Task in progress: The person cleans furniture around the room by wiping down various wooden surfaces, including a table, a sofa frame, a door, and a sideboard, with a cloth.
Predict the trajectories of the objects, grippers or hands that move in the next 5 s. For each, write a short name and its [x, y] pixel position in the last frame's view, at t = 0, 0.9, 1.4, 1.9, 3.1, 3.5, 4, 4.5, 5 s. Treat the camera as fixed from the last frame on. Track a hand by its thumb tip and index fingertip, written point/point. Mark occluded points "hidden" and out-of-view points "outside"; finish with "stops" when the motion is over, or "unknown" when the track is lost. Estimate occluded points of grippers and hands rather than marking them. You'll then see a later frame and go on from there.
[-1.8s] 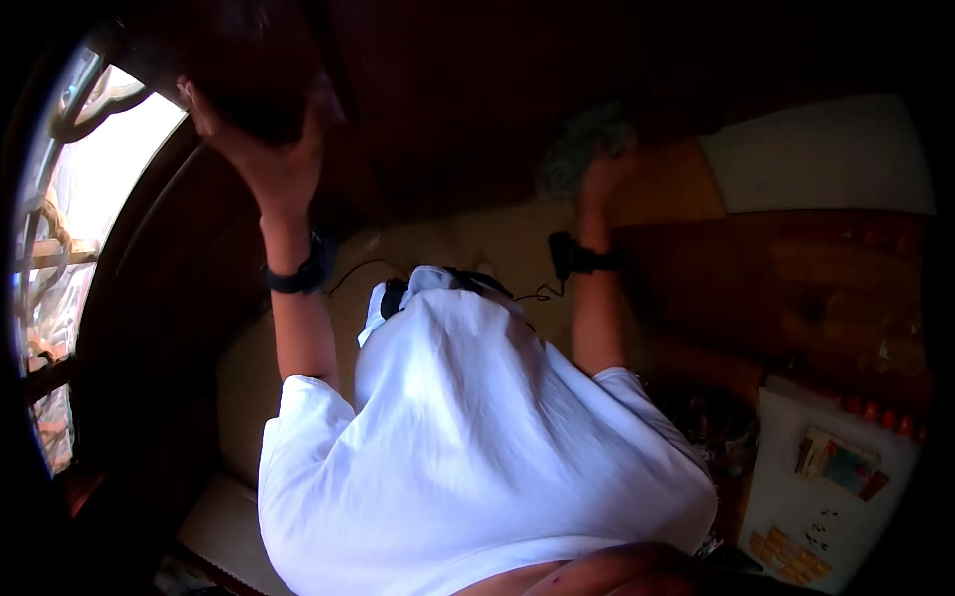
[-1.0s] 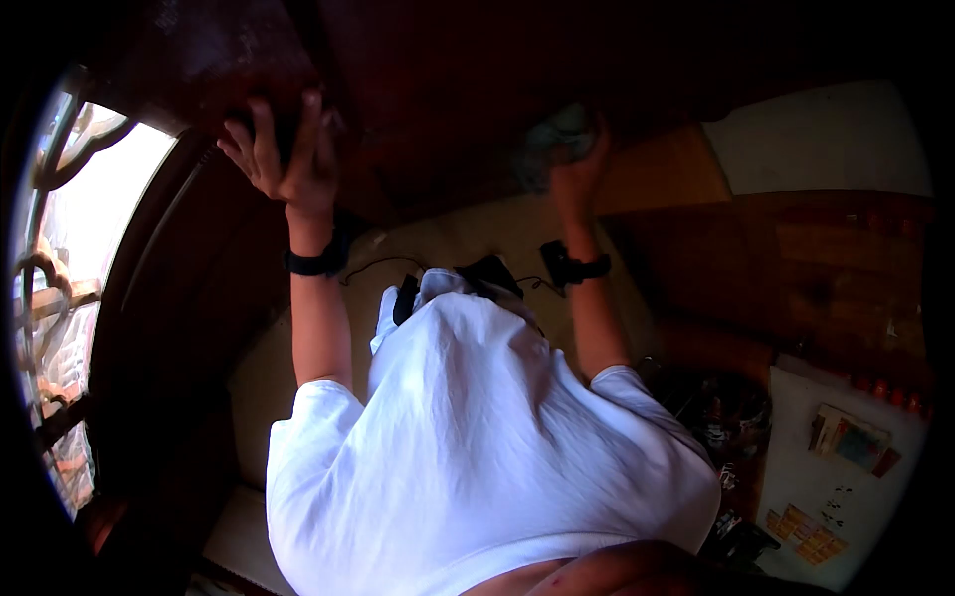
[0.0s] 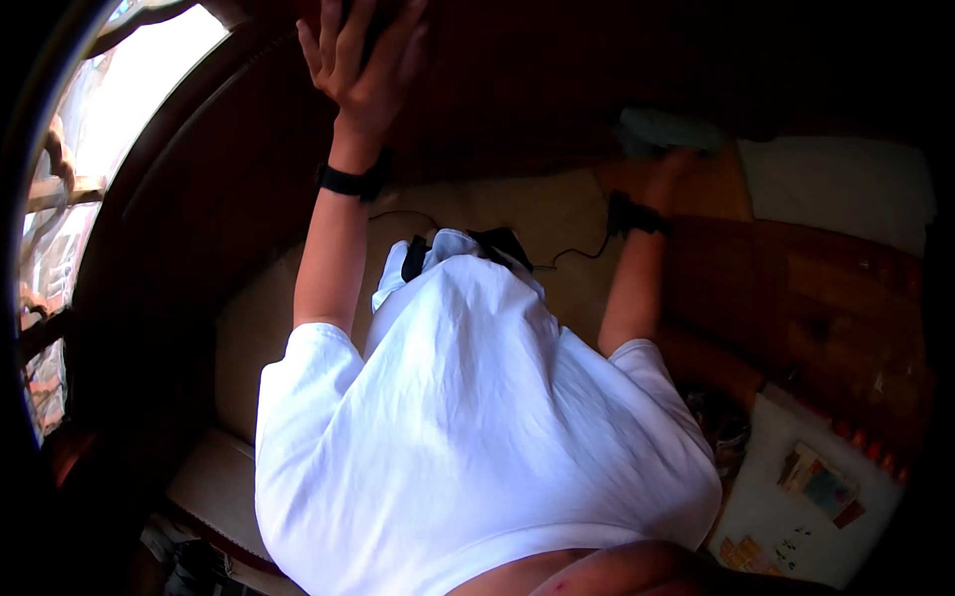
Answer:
green cleaning cloth: [667, 133] [559, 111] [464, 231] [503, 359] [583, 502] [596, 567] [617, 573] [641, 554] [674, 526]
left hand: [410, 27]/[403, 5] [369, 28]/[354, 7] [297, 59]/[236, 46] [477, 350]/[514, 335] [620, 534]/[608, 524] outside/[623, 592] outside [666, 560]/[666, 562] [698, 513]/[699, 508]
right hand: [677, 130]/[690, 125] [546, 108]/[557, 88] [485, 232]/[489, 217] [508, 374]/[526, 371] [569, 490]/[568, 496] [591, 515]/[591, 510] [601, 546]/[599, 544] [600, 558]/[596, 555] [653, 539]/[650, 538]

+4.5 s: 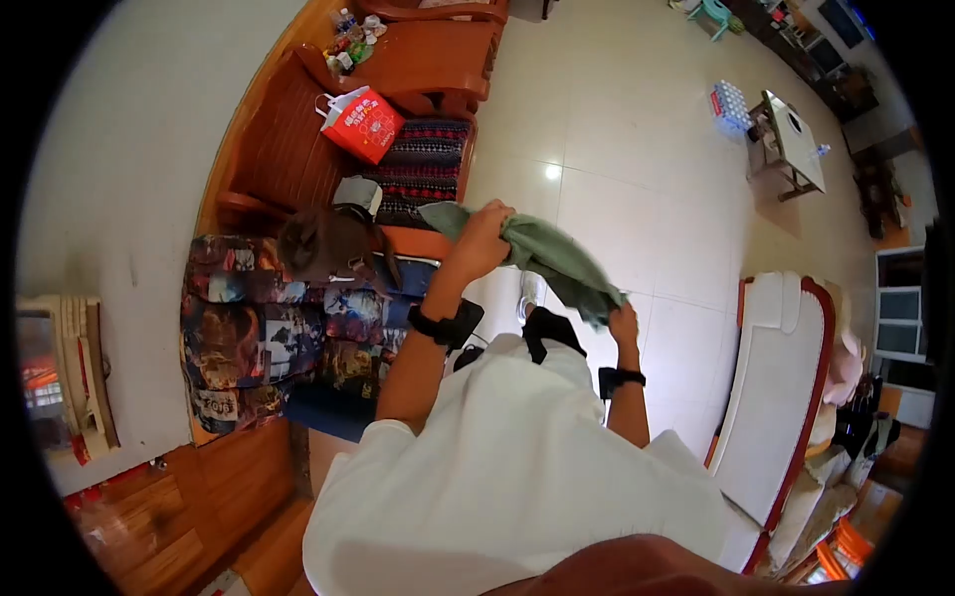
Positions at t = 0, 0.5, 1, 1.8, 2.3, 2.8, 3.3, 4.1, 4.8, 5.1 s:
green cleaning cloth: [546, 253] [460, 141] [434, 88] [432, 76] [434, 77] [444, 75] [444, 72] [428, 75] [436, 82] [465, 77]
left hand: [502, 242]/[510, 223] [392, 130]/[388, 133] [396, 96]/[393, 109] [418, 78]/[415, 78] [421, 76]/[417, 79] [441, 74]/[432, 75] [442, 74]/[432, 75] [427, 76]/[418, 78] [445, 71]/[429, 80] [481, 74]/[474, 83]
right hand: [607, 308]/[607, 305] [523, 146]/[525, 160] [487, 83]/[487, 87] [435, 75]/[442, 71] [435, 75]/[449, 75] [451, 77]/[457, 74] [465, 71]/[469, 69] [435, 80]/[445, 76] [454, 74]/[454, 78] [470, 63]/[474, 70]

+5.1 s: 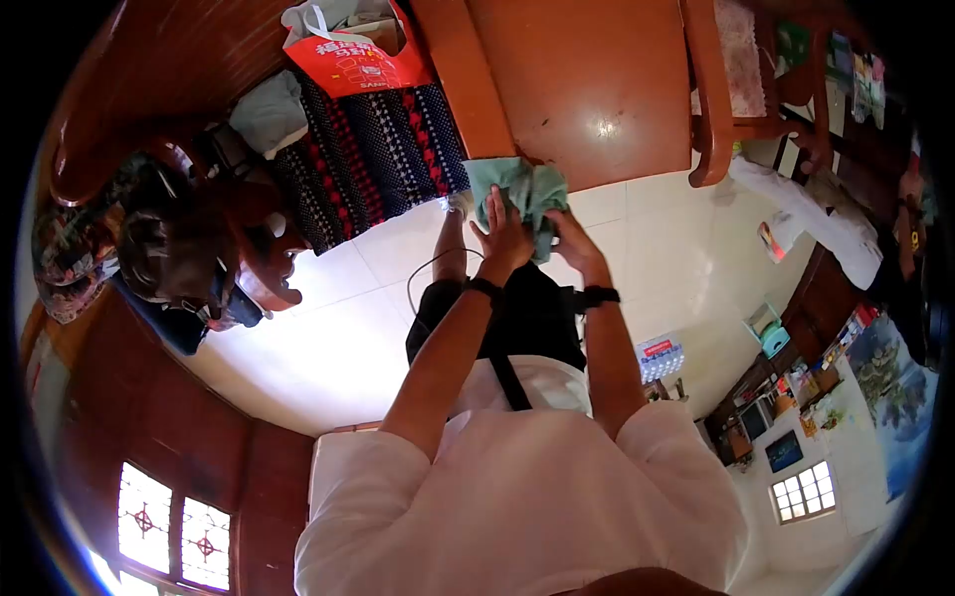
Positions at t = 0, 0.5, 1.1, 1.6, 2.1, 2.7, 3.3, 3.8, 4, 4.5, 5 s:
green cleaning cloth: [522, 194] [510, 149] [552, 163] [509, 1] [554, 141] [547, 59] [563, 70] [670, 102] [655, 102] [609, 86] [604, 146]
left hand: [527, 235]/[515, 210] [484, 140]/[486, 135] [436, 100]/[446, 117] [430, 98]/[442, 111] [431, 96]/[445, 108] [423, 105]/[437, 118] [434, 104]/[447, 116] [430, 100]/[440, 115] [427, 106]/[439, 118] [430, 102]/[447, 114] [432, 104]/[447, 114]
right hand: [546, 212]/[547, 197] [518, 141]/[526, 105] [545, 182]/[551, 148] [500, 20]/outside [551, 165]/[531, 147] [546, 72]/[538, 49] [531, 79]/[540, 50] [662, 89]/[681, 74] [644, 86]/[669, 82] [592, 113]/[592, 85] [578, 144]/[621, 127]

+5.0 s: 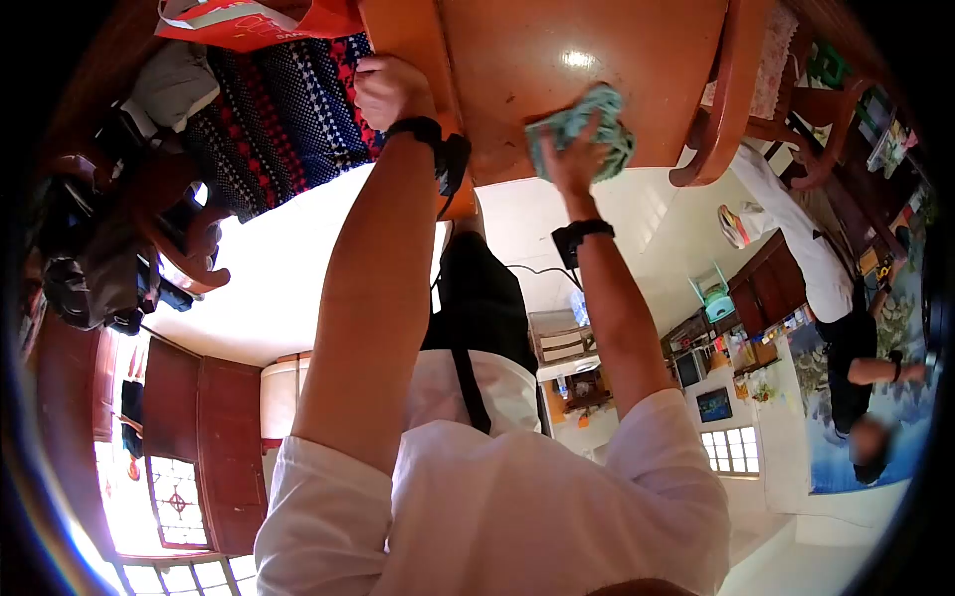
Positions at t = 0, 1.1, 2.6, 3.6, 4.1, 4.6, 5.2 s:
green cleaning cloth: [582, 134] [526, 52] [550, 157] [622, 144] [536, 119] [629, 118] [570, 107]
left hand: [354, 72]/[376, 81] [360, 70]/[378, 81] [544, 193]/[515, 154] [594, 180]/[607, 151] [538, 218]/[528, 183] [590, 157]/[584, 116] [542, 157]/[547, 118]
right hand: [549, 127]/[610, 113] [529, 113]/[486, 78] [556, 200]/[550, 159] [645, 165]/[675, 134] [514, 171]/[504, 133] [641, 109]/[678, 78] [577, 122]/[584, 85]

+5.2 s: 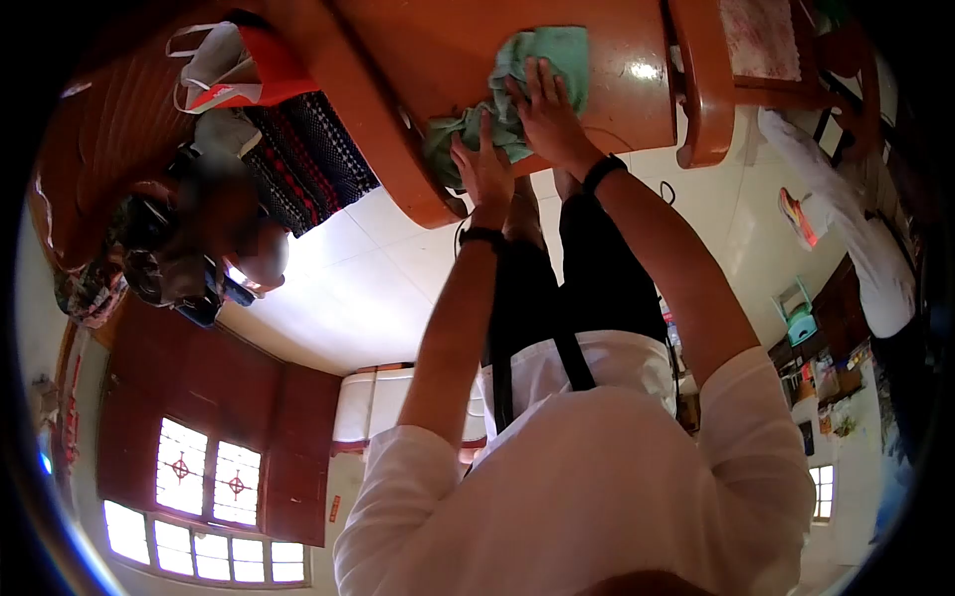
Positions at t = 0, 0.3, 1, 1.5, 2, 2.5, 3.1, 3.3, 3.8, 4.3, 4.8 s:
green cleaning cloth: [510, 98] [466, 76] [521, 160] [519, 127] [467, 183] [446, 201] [425, 114] [449, 155] [382, 164] [322, 91] [332, 112]
left hand: [497, 152]/[488, 115] [462, 112]/[454, 73] [518, 193]/[489, 155] [485, 166]/[454, 140] [441, 239]/[420, 232] [452, 219]/[392, 211] [409, 150]/[350, 142] [419, 179]/[376, 170] [389, 192]/[381, 168] [327, 125]/[342, 130] [331, 128]/[346, 132]
right hand: [529, 112]/[514, 73] [512, 46]/[480, 6] [570, 140]/[553, 122] [560, 100]/[572, 67] [499, 156]/[497, 125] [491, 185]/[470, 169] [481, 109]/[465, 74] [496, 164]/[489, 137] [397, 173]/[367, 146] [340, 100]/[314, 81] [344, 106]/[320, 87]

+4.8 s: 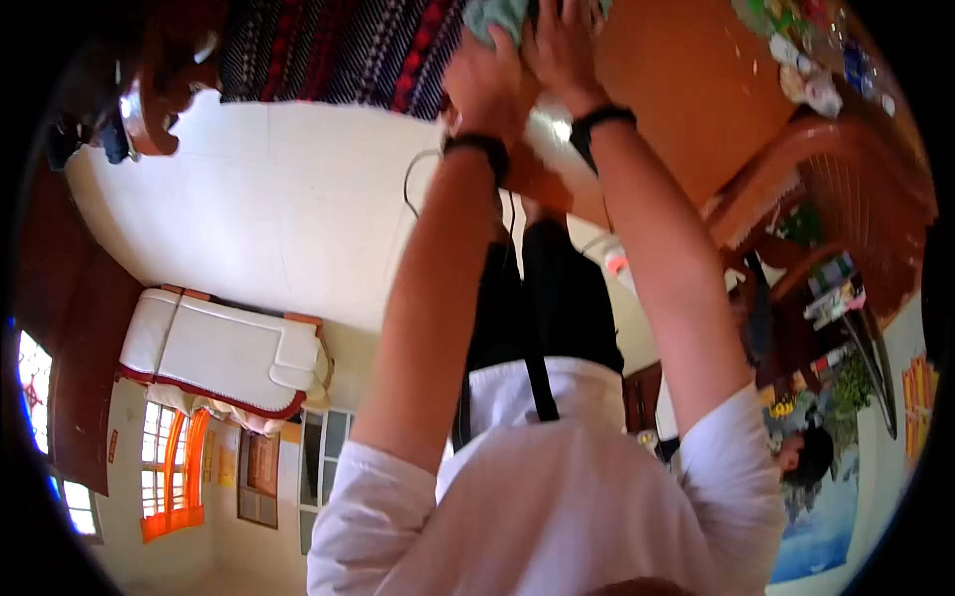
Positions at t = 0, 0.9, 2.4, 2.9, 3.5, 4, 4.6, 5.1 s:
green cleaning cloth: [504, 15] [439, 278] [287, 445] [272, 441] [265, 433] [255, 424] stops
left hand: [496, 29]/[474, 40] [422, 303]/[417, 277] [292, 445]/[299, 428] [285, 441]/[288, 435] [284, 438]/[288, 435] [254, 423]/[256, 423] [263, 423]/[260, 423] [263, 428]/[259, 428]
right hand: [522, 24]/outside [470, 259]/[461, 240] [285, 459]/[277, 449] [262, 444]/[260, 442] [252, 432]/[247, 426] [250, 422]/[249, 421] [257, 420]/[254, 418] [258, 422]/[254, 418]

